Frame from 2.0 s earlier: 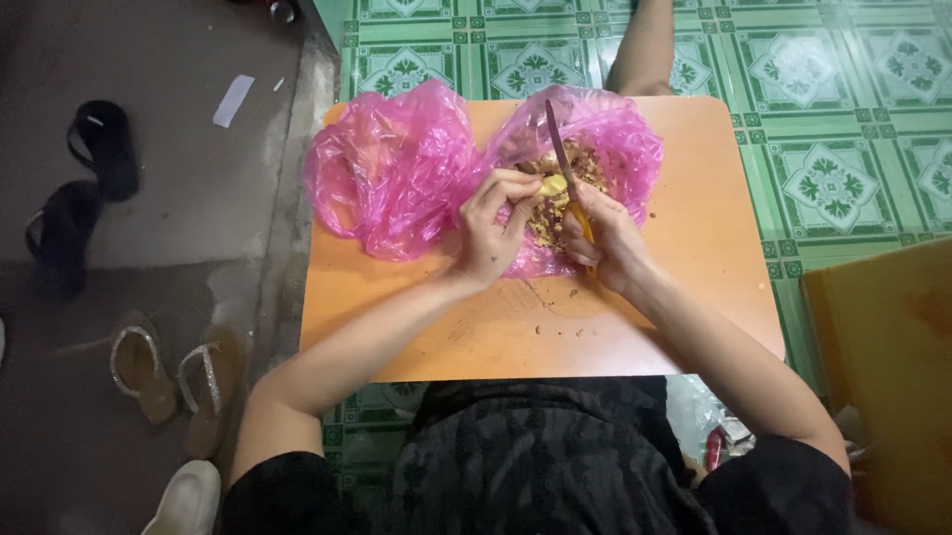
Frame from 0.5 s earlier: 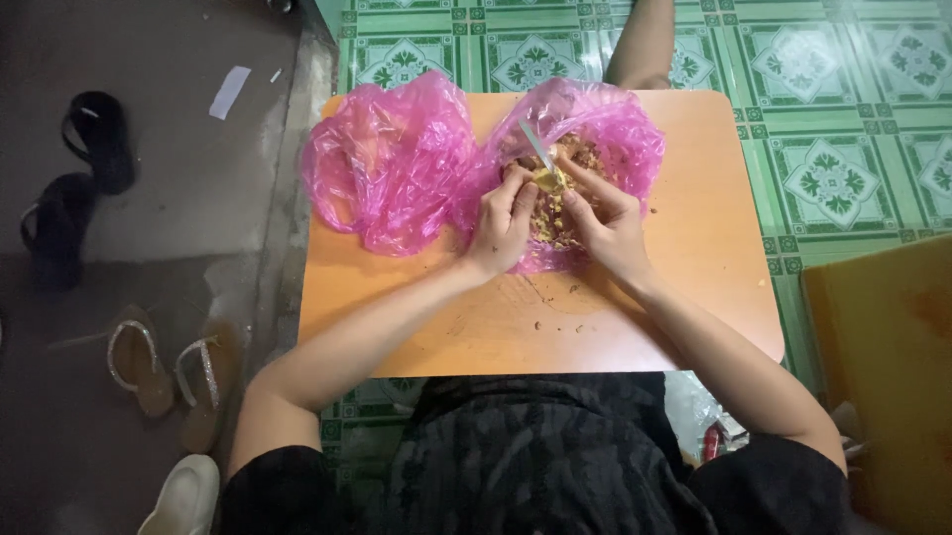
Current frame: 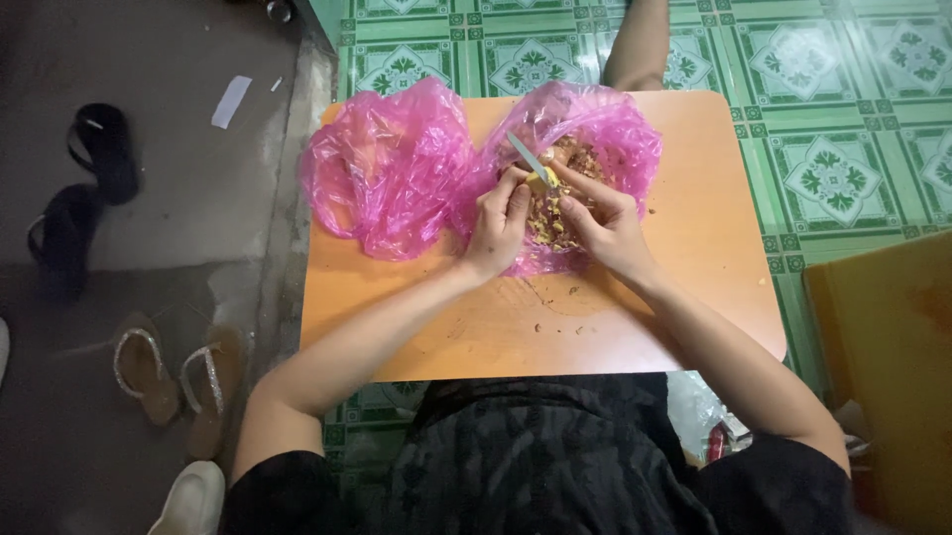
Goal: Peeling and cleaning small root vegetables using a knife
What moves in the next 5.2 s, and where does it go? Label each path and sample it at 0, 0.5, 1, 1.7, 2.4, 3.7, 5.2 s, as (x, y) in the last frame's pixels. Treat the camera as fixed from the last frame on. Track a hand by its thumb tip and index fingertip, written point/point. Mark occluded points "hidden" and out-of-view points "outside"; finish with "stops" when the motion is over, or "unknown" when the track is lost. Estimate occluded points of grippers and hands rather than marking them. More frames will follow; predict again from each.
small knife with yellow handle: (549, 181) (550, 179) (552, 176) (552, 178) (584, 170) (565, 163) (554, 173)
right hand: (561, 198)/(555, 161) (571, 198)/(559, 163) (572, 195)/(559, 163) (572, 197)/(561, 169) (599, 170)/(588, 143) (572, 186)/(571, 144) (568, 192)/(573, 139)

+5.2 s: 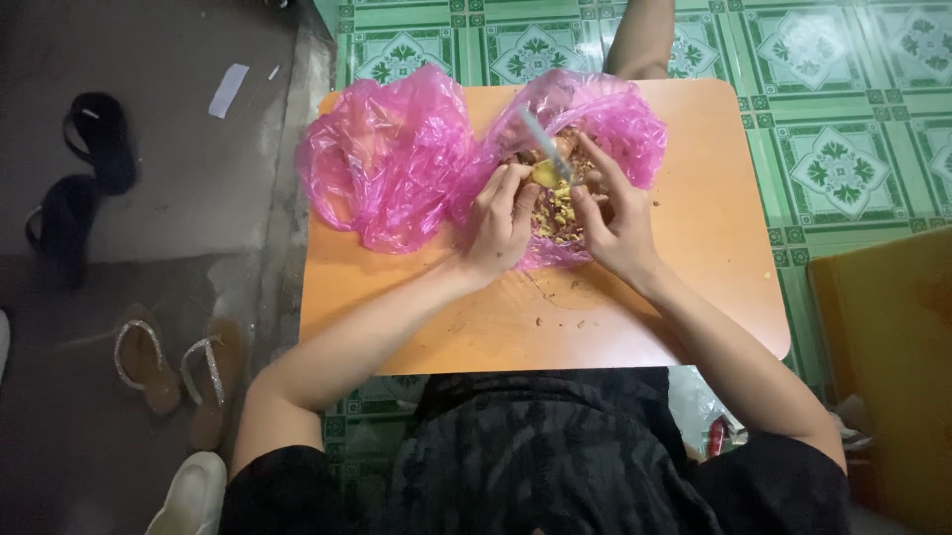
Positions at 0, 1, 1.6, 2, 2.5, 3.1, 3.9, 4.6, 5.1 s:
right hand: (574, 185)/(580, 131) (569, 192)/(558, 150) (565, 192)/(559, 154) (563, 194)/(561, 157) (564, 194)/(563, 158) (563, 194)/(562, 160) (564, 203)/(563, 160) (564, 202)/(563, 161) (569, 196)/(567, 160)

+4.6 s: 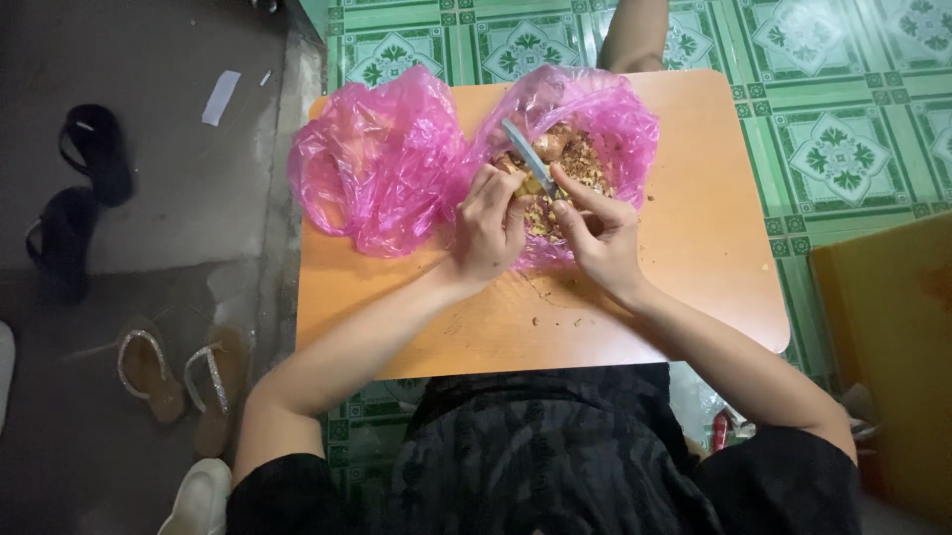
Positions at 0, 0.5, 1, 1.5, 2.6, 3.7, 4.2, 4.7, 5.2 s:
small knife with yellow handle: (543, 175) (547, 171) (537, 177) (548, 171) (545, 174) (545, 172) (546, 172) (551, 165) (557, 162)
right hand: (553, 201)/(550, 161) (557, 195)/(554, 159) (546, 204)/(549, 155) (556, 192)/(553, 152) (553, 195)/(554, 152) (553, 194)/(553, 151) (557, 194)/(558, 145) (563, 190)/(561, 146) (569, 184)/(564, 144)

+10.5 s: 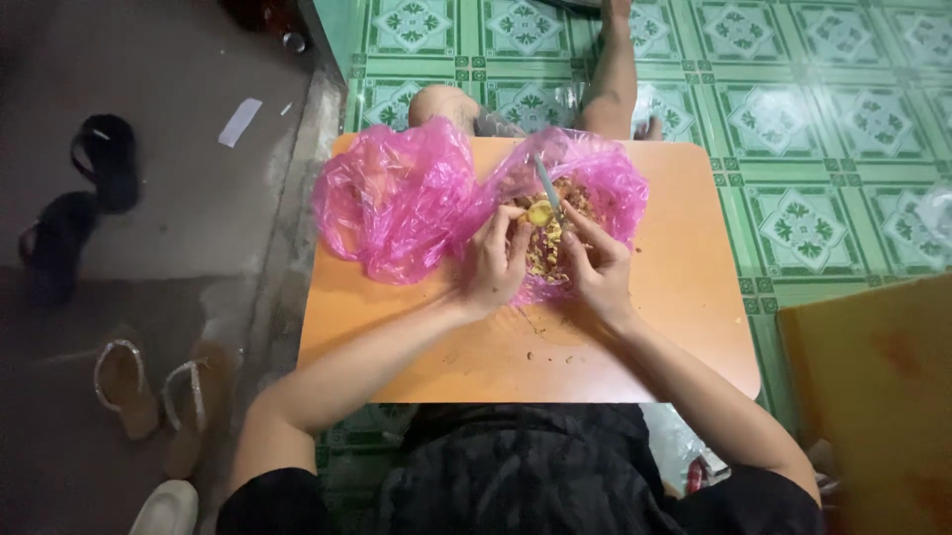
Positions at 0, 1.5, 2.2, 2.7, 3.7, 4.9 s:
small knife with yellow handle: (556, 207) (559, 210) (556, 208) (560, 208) (577, 197) (564, 218)
right hand: (564, 234)/(564, 202) (570, 237)/(589, 185) (571, 234)/(585, 185) (573, 230)/(586, 187) (589, 217)/(604, 179) (577, 224)/(569, 194)

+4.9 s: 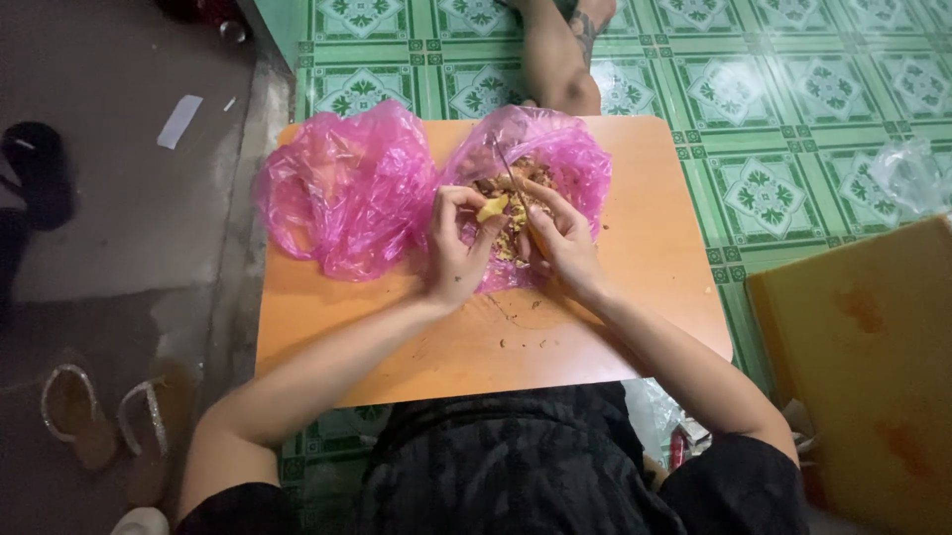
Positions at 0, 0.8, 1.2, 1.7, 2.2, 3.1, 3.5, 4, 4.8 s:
right hand: (536, 207)/(526, 177) (533, 211)/(515, 188) stops

